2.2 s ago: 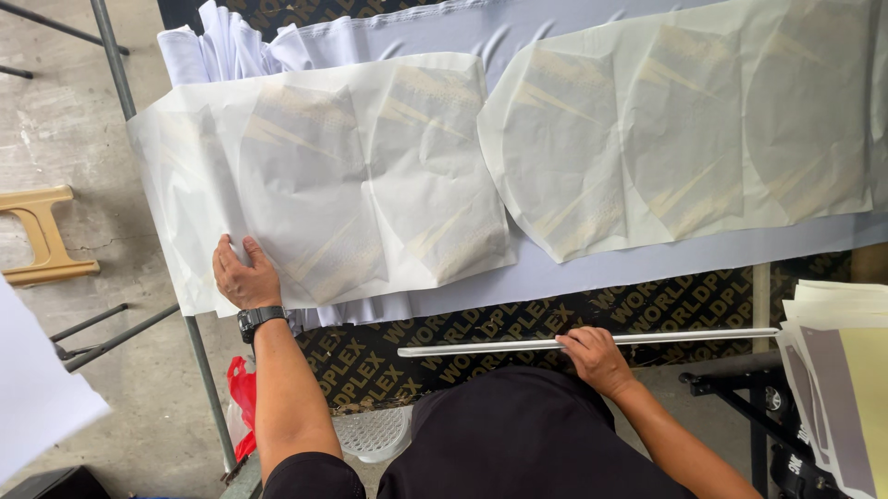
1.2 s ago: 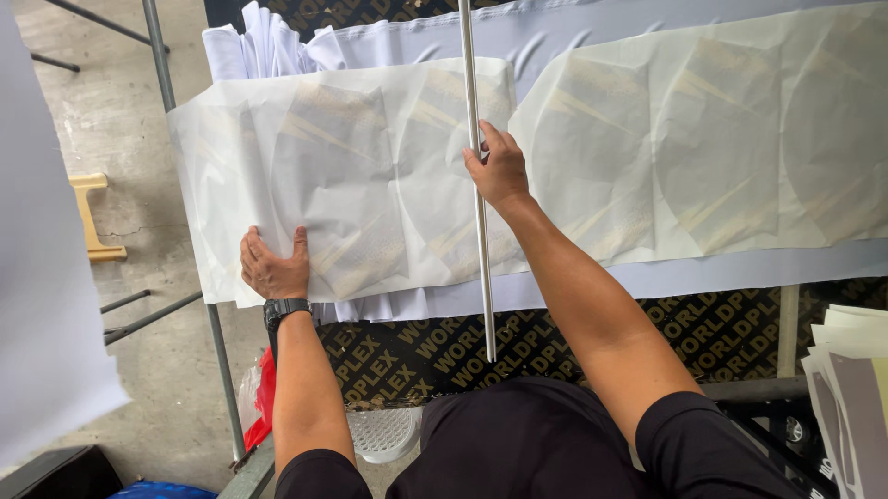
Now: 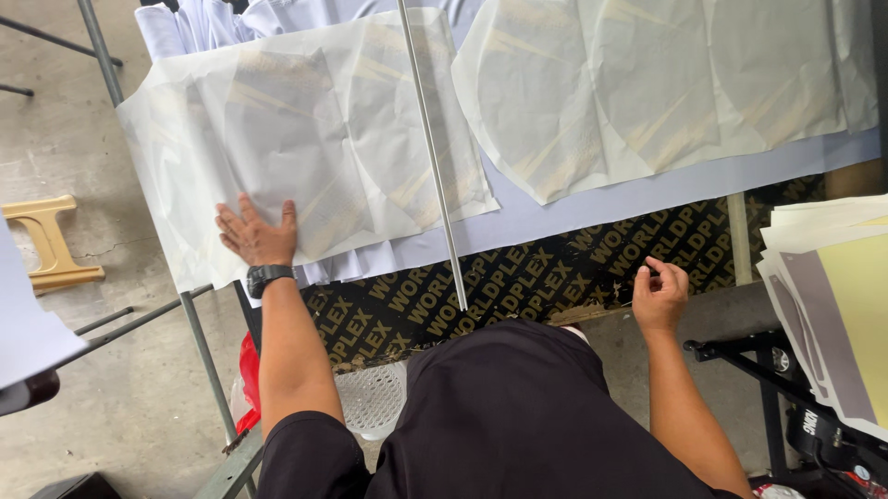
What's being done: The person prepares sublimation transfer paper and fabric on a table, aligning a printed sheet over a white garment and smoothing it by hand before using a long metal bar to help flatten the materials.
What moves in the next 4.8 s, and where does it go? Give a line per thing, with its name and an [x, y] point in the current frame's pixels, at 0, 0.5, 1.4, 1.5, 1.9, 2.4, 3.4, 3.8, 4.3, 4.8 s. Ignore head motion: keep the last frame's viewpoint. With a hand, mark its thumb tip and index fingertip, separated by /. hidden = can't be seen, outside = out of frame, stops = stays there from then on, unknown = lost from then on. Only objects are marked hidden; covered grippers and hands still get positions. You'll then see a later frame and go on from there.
transfer paper sheet with brown and yellow print: [298, 146] [298, 146] [298, 146] [298, 146] [298, 146] [298, 146] [298, 146] [298, 146] [295, 112] [293, 104]
left hand: [290, 202]/[241, 194] [359, 211]/[336, 190] [419, 194]/[405, 174] [421, 194]/[409, 177] [433, 193]/[424, 177] [426, 193]/[412, 183] [436, 192]/[423, 180] [428, 202]/[424, 181] [427, 204]/[426, 184] [394, 151]/[381, 126]
right hand: [644, 268]/[649, 260] [633, 312]/[635, 304] [734, 275]/[759, 265] [805, 229]/[818, 220] outside [793, 301]/[799, 287] [604, 359]/[604, 356] [508, 220]/[513, 218] [481, 186]/[494, 188] [489, 181]/[497, 181]

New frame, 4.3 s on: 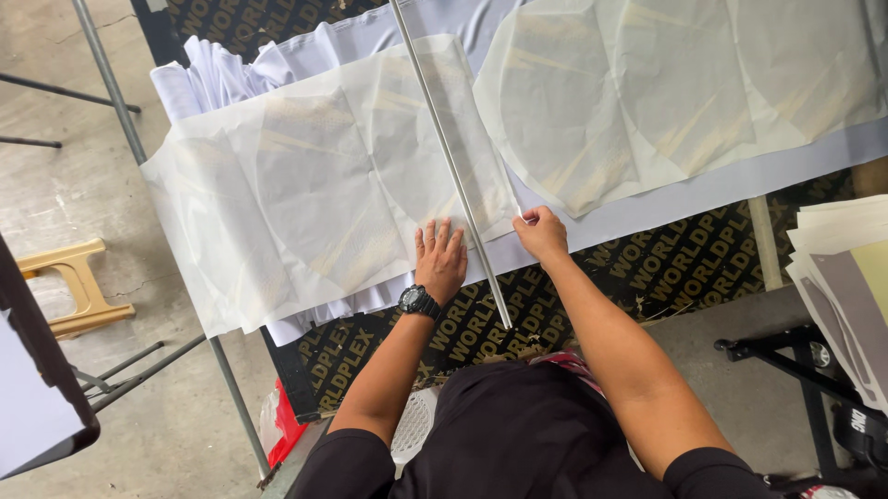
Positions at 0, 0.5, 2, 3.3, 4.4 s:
long metal bar: [450, 161] [450, 161] [723, 134] [776, 240] [781, 277]
left hand: [463, 248]/[459, 227] [424, 198]/[408, 175] [431, 183]/[413, 156] [432, 181]/[414, 154] [433, 190]/[415, 163]
right hand: [515, 221]/[527, 219] [522, 215]/[529, 213] [661, 289]/[680, 269] [682, 344]/[701, 336] [683, 375]/[700, 365]

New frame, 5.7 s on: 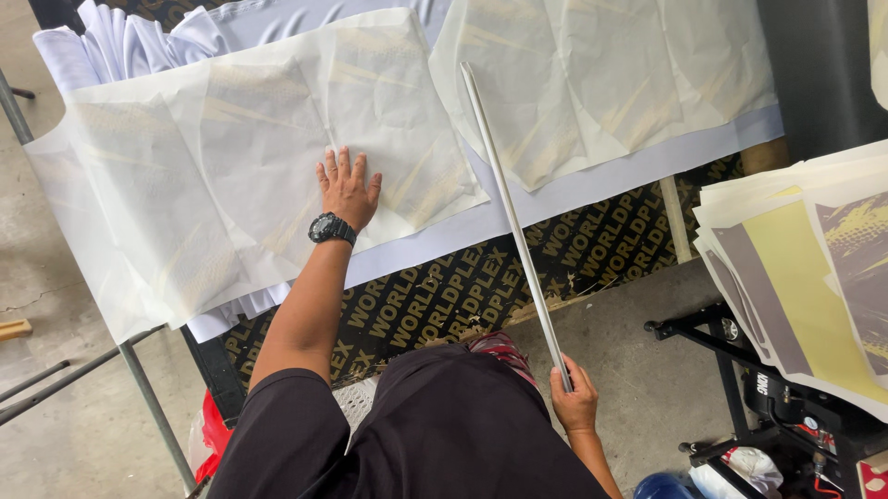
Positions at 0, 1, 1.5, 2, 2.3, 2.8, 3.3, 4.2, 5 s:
long metal bar: [516, 229] [467, 205] [472, 200] [464, 204] [471, 200] [475, 197] [465, 200] [457, 267] [449, 315]
transfer paper sheet with brown and yellow print: [250, 173] [255, 161] [270, 153] [246, 163] [243, 164] [250, 155] [249, 160] [250, 174] [250, 166]
left hand: [378, 177]/[360, 154] [114, 290]/[111, 312] [124, 291]/[135, 283] [129, 280]/[117, 284] [135, 287]/[126, 290] [157, 276]/[159, 278] [163, 274]/[165, 276] [172, 278]/[172, 277] [174, 276]/[179, 281]
right hand: [556, 368]/[561, 353] [533, 337]/[538, 318] [530, 340]/[535, 321] [521, 340]/[527, 320] [523, 340]/[531, 320] [524, 335]/[531, 315] [522, 333]/[528, 313] [572, 352]/[569, 343] [687, 216]/[624, 216]

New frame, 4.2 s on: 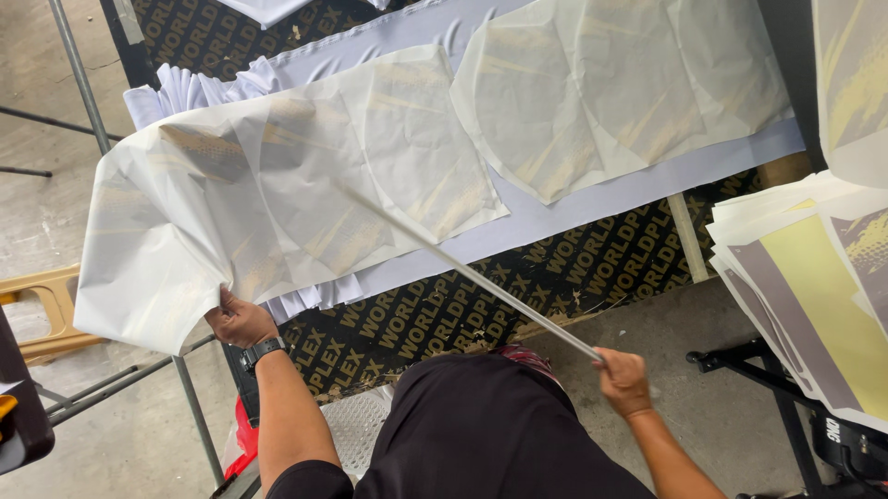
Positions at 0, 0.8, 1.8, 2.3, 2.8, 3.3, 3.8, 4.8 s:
long metal bar: [475, 277] [468, 321] [468, 321] [455, 318] [488, 315] [486, 253] [444, 234] [427, 221]
transfer paper sheet with brown and yellow print: [289, 191] [288, 184] [274, 200] [269, 196] [284, 191] [287, 197] [286, 208] [307, 188]
left hand: [219, 289]/[219, 289] [221, 288]/[225, 293] [226, 295]/[224, 295] [256, 272]/[260, 261] [313, 262]/[320, 248] [256, 285]/[228, 276] [161, 355]/[157, 336] [217, 296]/[205, 295]
right hand: [594, 359]/[590, 351] [685, 207]/[627, 213] [795, 159]/[747, 150] [529, 317]/[528, 290] [559, 306]/[550, 300] [572, 314]/[571, 305] [507, 284]/[508, 272] [506, 292]/[507, 278]

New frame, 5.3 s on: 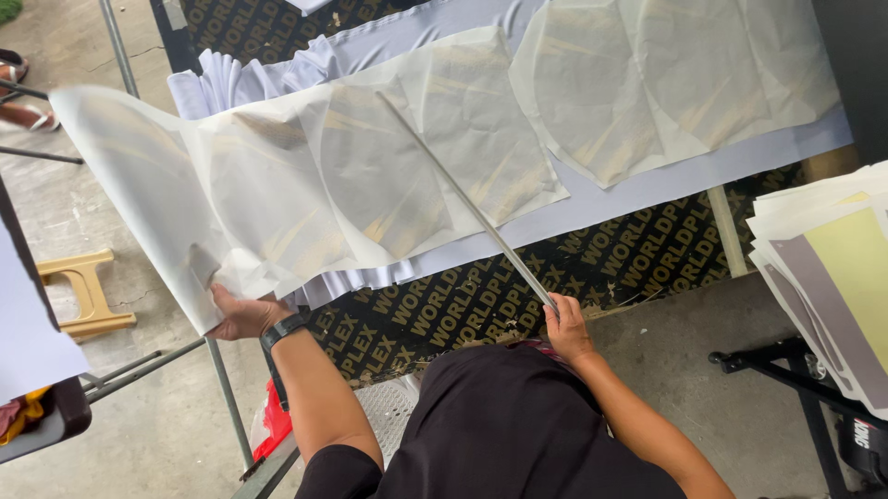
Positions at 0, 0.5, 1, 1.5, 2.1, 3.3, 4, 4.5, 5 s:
long metal bar: [488, 229] [514, 223] [438, 177] [394, 164] stops
transfer paper sheet with brown and yellow print: [326, 177] [348, 174] [339, 180] [354, 164] [486, 134] [475, 132] [472, 140] [468, 128] [459, 142]
long white fabric: [513, 122] [513, 122] [513, 122] [513, 122] [513, 122] [398, 128] [408, 138] [408, 139] [420, 142]
left hand: [216, 288]/[195, 299] [219, 284]/[211, 294] [243, 272]/[235, 269] [383, 228]/[384, 226] [362, 144]/[349, 131] [325, 264]/[315, 270] [262, 127]/[260, 103] [319, 220]/[320, 203] [343, 255]/[332, 256]
right hand: [546, 307]/[549, 294] [547, 302]/[553, 288] [468, 261]/[473, 244] [418, 240]/[419, 203] [612, 176]/[615, 165] [589, 164]/[592, 149] [586, 170]/[594, 152] [578, 162]/[585, 140] [545, 177]/[552, 149]

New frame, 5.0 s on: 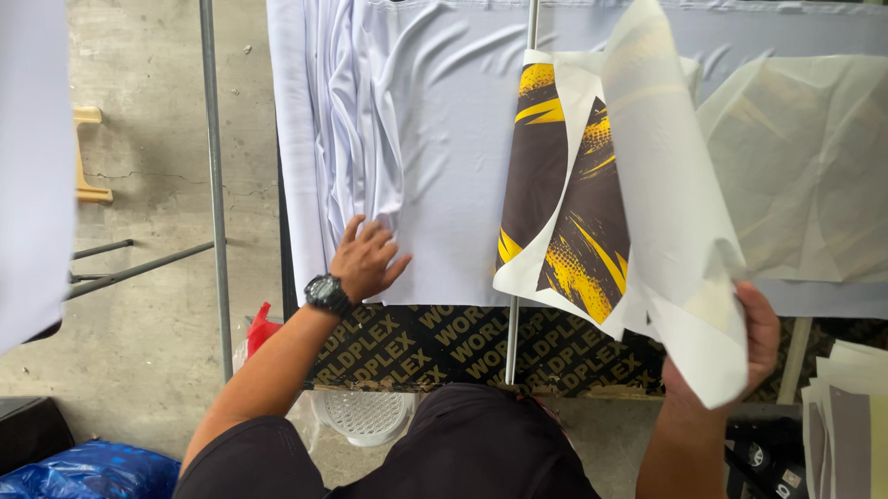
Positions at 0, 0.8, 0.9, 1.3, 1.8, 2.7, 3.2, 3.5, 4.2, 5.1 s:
long metal bar: [523, 187] [523, 187] [518, 184] [516, 187] [527, 187] [613, 216] [595, 232] [599, 246] [612, 246] [615, 243]
transfer paper sheet with brown and yellow print: [590, 187] [442, 162] [423, 154] [422, 147] [449, 146] [449, 131] [449, 131] [449, 131] [453, 114] [450, 109]
long white fabric: [534, 152] [616, 160] stops
left hand: [409, 258]/[394, 250] [248, 171]/[211, 120] [220, 168]/[180, 115] [194, 165]/[133, 126] [401, 194]/[393, 155] [413, 191]/[400, 147] [479, 317]/[478, 286] [433, 330]/[419, 308] [264, 246]/[280, 253] [294, 237]/[269, 233]
right hand: [710, 324]/[736, 295] [458, 355]/[461, 315] [485, 336]/[497, 300] [507, 330]/[533, 295] [511, 317]/[533, 287] [593, 382]/[607, 368] [607, 397]/[621, 384] [610, 391]/[621, 376] [622, 393]/[634, 380] [610, 400]/[624, 389]

